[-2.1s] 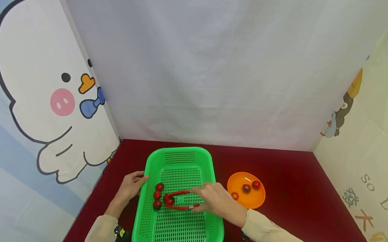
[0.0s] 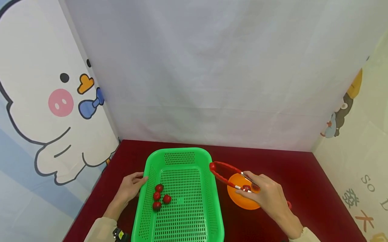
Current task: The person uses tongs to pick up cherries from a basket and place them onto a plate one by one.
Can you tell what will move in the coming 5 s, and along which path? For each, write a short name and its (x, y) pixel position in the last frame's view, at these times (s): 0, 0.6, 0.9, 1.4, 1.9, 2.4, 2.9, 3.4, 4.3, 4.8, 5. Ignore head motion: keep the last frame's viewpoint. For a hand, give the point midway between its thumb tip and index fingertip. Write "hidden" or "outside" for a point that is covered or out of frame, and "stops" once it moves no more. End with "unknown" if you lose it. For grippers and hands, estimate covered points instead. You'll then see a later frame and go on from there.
red kitchen tongs: (237, 187) (251, 189) (253, 190) (256, 189) (259, 191) (261, 192) (263, 192) (262, 193) (252, 185) (244, 182) (242, 181)
red cherry: (213, 166) (228, 167) (232, 168) (237, 170) (243, 174) (246, 176) stops
right hand: (234, 180) (248, 182) (251, 183) (254, 184) (257, 186) (258, 187) (258, 188) (258, 187) (249, 179) (243, 175) (241, 174)

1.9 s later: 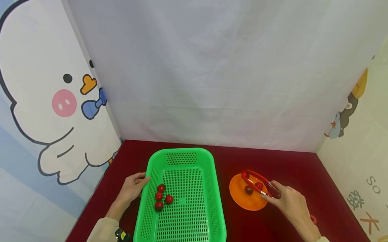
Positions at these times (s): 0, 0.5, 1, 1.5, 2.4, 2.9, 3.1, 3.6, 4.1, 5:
red kitchen tongs: (262, 192) (264, 193) (265, 193) (265, 194) (254, 186) (246, 183) (244, 182) (232, 181) (219, 182) (201, 192)
right hand: (259, 186) (261, 187) (261, 189) (261, 188) (252, 180) (246, 176) (243, 175) (231, 175) (219, 176) (201, 182)

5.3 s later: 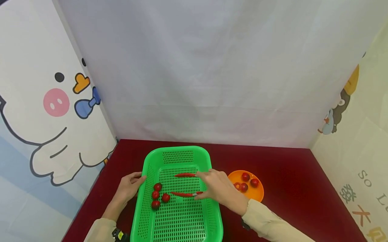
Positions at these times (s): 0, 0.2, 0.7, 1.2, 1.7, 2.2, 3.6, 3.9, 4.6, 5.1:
red kitchen tongs: (194, 195) (191, 197) (186, 201) (183, 203) (182, 203) (183, 201) (198, 191) (202, 189) (215, 187) (223, 183)
red cherry: (166, 198) (166, 198) (166, 198) (166, 198) (166, 198) (168, 197) (182, 185) (186, 183) (196, 176) (205, 171)
right hand: (192, 184) (190, 186) (186, 192) (183, 194) (183, 196) (184, 195) (196, 186) (199, 184) (211, 181) (220, 178)

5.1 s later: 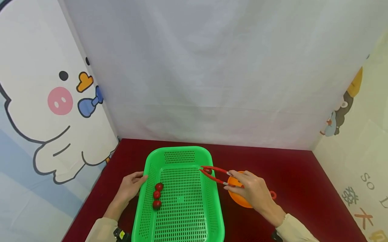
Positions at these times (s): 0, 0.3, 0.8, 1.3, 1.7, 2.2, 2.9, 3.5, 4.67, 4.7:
red kitchen tongs: (225, 184) (233, 182) (245, 184) (251, 189) (251, 191) (251, 192) (249, 193) (249, 189) (232, 178) (231, 178)
red cherry: (207, 171) (215, 167) (230, 168) (237, 175) (238, 179) (238, 181) (238, 182) (235, 185) stops
right hand: (222, 178) (229, 176) (242, 179) (248, 183) (248, 185) (247, 186) (247, 185) (246, 181) (230, 173) (229, 173)

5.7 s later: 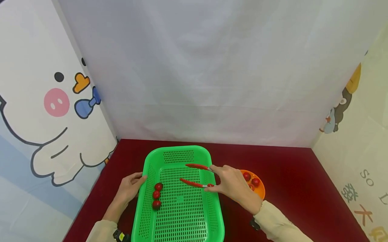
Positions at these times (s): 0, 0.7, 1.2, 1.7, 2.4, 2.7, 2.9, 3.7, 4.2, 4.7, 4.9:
red kitchen tongs: (204, 186) (190, 197) (184, 204) (180, 209) (178, 210) (178, 209) (178, 209) (190, 201) (200, 194) (207, 191) (212, 191)
dark red cherry: (156, 205) (156, 205) (156, 205) (156, 205) (156, 205) (156, 205) (156, 203) (165, 191) (176, 181) (183, 174) (187, 172)
right hand: (204, 176) (189, 185) (184, 192) (181, 200) (180, 203) (180, 203) (180, 202) (189, 192) (198, 186) (207, 183) (210, 183)

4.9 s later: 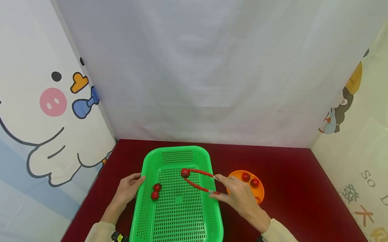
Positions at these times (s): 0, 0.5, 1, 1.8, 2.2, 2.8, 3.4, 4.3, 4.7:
red kitchen tongs: (210, 192) (220, 190) (231, 191) (248, 193) (253, 193) (256, 195) (257, 196) (256, 194) (255, 190)
dark red cherry: (186, 173) (196, 169) (207, 167) (226, 168) (232, 169) (236, 174) (238, 177) (237, 180) (237, 181)
right hand: (209, 184) (218, 183) (229, 184) (244, 186) (251, 187) (253, 189) (254, 190) (253, 187) (255, 182)

